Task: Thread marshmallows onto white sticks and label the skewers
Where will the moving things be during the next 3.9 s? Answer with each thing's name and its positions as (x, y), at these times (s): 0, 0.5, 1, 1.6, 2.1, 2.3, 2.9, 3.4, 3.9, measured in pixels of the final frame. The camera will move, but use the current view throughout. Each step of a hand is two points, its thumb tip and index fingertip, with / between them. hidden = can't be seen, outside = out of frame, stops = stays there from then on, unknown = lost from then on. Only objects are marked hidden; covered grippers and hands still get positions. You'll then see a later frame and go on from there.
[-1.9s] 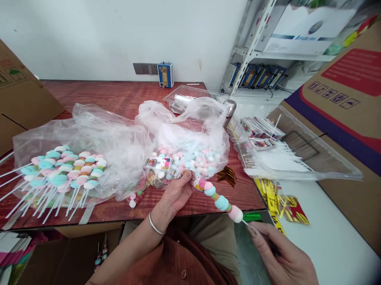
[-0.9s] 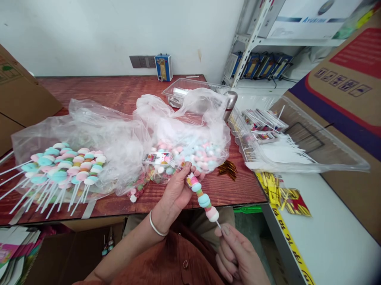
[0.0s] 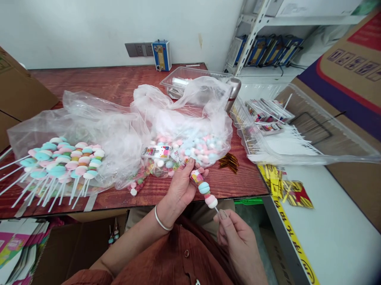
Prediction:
marshmallow skewer with pink end pieces: (203, 187) (200, 184) (198, 177) (200, 169) (200, 167) (199, 169) (203, 166) (205, 177) (200, 171)
clear printed candy sleeve: (189, 167) (191, 168) (192, 166) (198, 163) (198, 164) (197, 165) (201, 162) (204, 172) (200, 171)
left hand: (194, 157)/(193, 162) (197, 158)/(195, 165) (201, 160)/(201, 166) (213, 172)/(216, 176) (210, 176)/(215, 177) (214, 181)/(218, 180) (214, 184)/(216, 186) (212, 193)/(218, 192) (199, 176)/(200, 180)
right hand: (221, 211)/(215, 224) (212, 209)/(211, 219) (209, 203)/(204, 209) (211, 192)/(204, 187) (216, 190)/(211, 200) (214, 190)/(210, 199) (214, 190)/(211, 198) (212, 192)/(208, 203) (243, 162)/(240, 164)

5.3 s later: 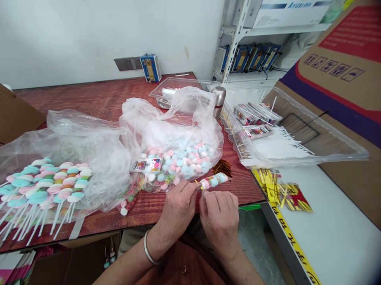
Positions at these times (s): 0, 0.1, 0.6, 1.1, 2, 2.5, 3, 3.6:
marshmallow skewer with pink end pieces: (211, 182) (212, 180) (213, 178) (207, 172) (208, 204) (123, 241) hidden hidden
clear printed candy sleeve: (214, 180) (214, 178) (217, 176) (209, 170) (208, 204) (123, 241) hidden hidden
gold twist tie: (198, 184) (200, 188) (201, 187) (199, 186) (217, 198) hidden hidden hidden
clear printed candy sleeve: hidden hidden hidden hidden hidden hidden (147, 164) (157, 161)
left hand: (196, 189)/(203, 188) (200, 187)/(201, 187) (202, 190)/(206, 184) (200, 187)/(206, 182) (198, 205)/(216, 210) (120, 261)/(136, 230) unknown
right hand: (205, 194)/(202, 200) (203, 192)/(202, 199) (206, 188)/(205, 193) (203, 188)/(200, 191) (214, 203)/(217, 211) (153, 218)/(152, 216) (157, 160)/(156, 160) (177, 155)/(174, 154)

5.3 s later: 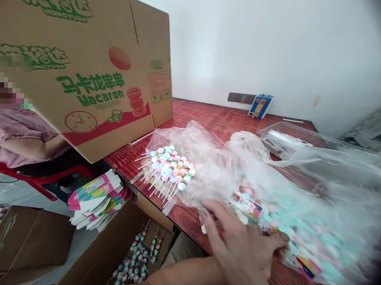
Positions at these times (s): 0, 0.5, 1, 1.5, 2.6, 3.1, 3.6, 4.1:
clear printed candy sleeve: hidden hidden hidden (285, 243) (290, 250) (295, 253) (295, 253) (297, 255)
marshmallow skewer with white tip and blue base: hidden (169, 162) (324, 234) outside outside outside outside outside
right hand: (210, 213)/(202, 206) (156, 161)/(155, 165) outside/(324, 275) outside outside outside outside outside

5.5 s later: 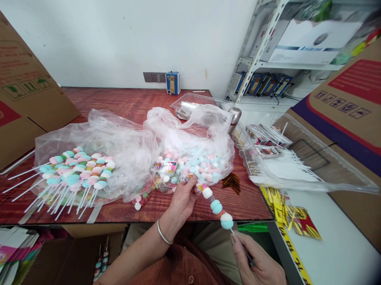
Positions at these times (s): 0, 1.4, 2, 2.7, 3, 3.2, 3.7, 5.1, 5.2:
clear printed candy sleeve: (190, 180) (191, 177) (191, 175) (196, 179) (197, 182) (202, 185) (203, 187) (190, 178) (191, 178)
marshmallow skewer with white tip and blue base: (217, 208) (201, 199) (202, 197) (203, 192) (202, 196) (205, 195) (205, 195) (197, 190) (197, 190)
left hand: (198, 175)/(195, 178) (199, 174)/(201, 177) (194, 172)/(202, 180) (201, 174)/(203, 172) (202, 175)/(206, 176) (205, 178)/(211, 181) (206, 182)/(214, 186) (202, 174)/(199, 180) (202, 174)/(200, 180)
right hand: (230, 243)/(225, 235) (213, 220)/(211, 233) (212, 218)/(211, 232) (213, 212)/(211, 219) (209, 213)/(206, 227) (212, 206)/(208, 222) (212, 210)/(208, 221) (213, 218)/(209, 227) (212, 217)/(208, 228)

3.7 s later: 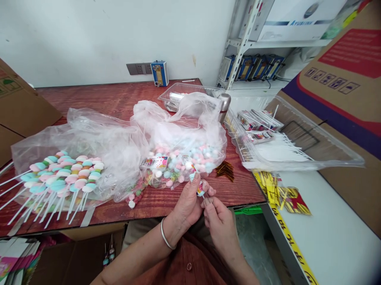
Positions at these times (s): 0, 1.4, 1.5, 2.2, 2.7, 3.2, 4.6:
clear printed candy sleeve: (195, 179) (181, 170) (181, 170) (183, 172) (186, 174) (194, 172) (197, 172)
marshmallow skewer with white tip and blue base: (198, 186) (188, 182) (188, 182) (189, 181) (192, 181) (199, 179) (200, 176)
left hand: (197, 173)/(206, 176) (191, 165)/(190, 172) (192, 165)/(191, 171) (184, 163)/(185, 166) (189, 167)/(189, 169) (200, 176)/(198, 167) (217, 188)/(227, 191)
right hand: (205, 200)/(202, 211) (206, 208)/(203, 216) (205, 207)/(202, 218) (207, 208)/(202, 215) (209, 209)/(206, 218) (216, 208)/(209, 210) (217, 200)/(209, 202)

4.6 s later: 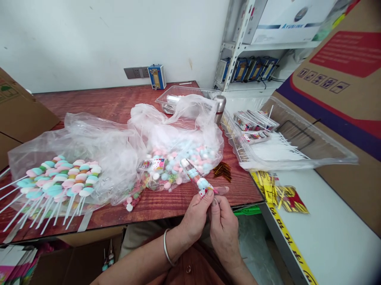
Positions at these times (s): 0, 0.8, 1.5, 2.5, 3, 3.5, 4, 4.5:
clear printed candy sleeve: (194, 173) (195, 172) (202, 178) (196, 181) (192, 183) (209, 181) (209, 179) (200, 169)
marshmallow skewer with white tip and blue base: (197, 177) (197, 176) (202, 183) (193, 182) (189, 184) (204, 182) (204, 181) (198, 173)
left hand: (213, 189)/(223, 192) (209, 188)/(212, 188) (205, 194)/(209, 196) (185, 188)/(184, 191) (178, 188)/(179, 190) (187, 187)/(193, 189) (190, 188)/(195, 187) (197, 183)/(195, 186)
right hand: (214, 201)/(207, 203) (210, 199)/(203, 196) (204, 200)/(202, 212) (236, 187)/(232, 187) (228, 188)/(225, 189) (201, 189)/(201, 200) (195, 189)/(196, 198) (198, 186)/(196, 189)

